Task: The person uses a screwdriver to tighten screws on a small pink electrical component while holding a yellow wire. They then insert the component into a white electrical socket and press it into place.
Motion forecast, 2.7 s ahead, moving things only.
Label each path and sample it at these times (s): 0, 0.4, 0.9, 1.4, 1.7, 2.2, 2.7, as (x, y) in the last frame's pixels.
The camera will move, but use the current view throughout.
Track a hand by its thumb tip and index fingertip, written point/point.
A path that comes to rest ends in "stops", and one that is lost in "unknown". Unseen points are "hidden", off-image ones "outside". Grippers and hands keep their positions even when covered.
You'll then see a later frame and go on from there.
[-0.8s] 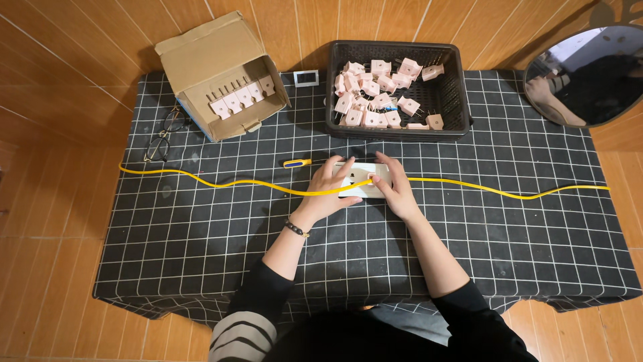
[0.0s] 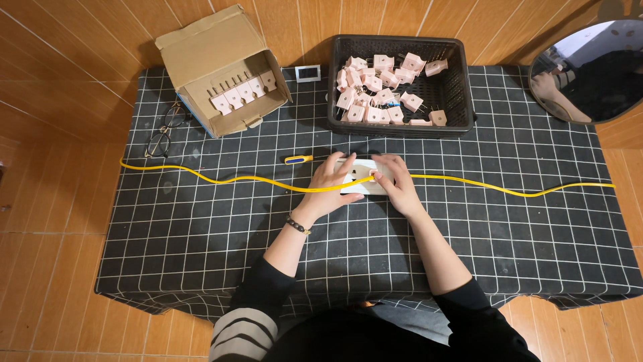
right hand: (373, 173)/(373, 152) (374, 173)/(377, 149) (372, 173)/(374, 152) (373, 172)/(373, 151) (374, 172)/(382, 145) stops

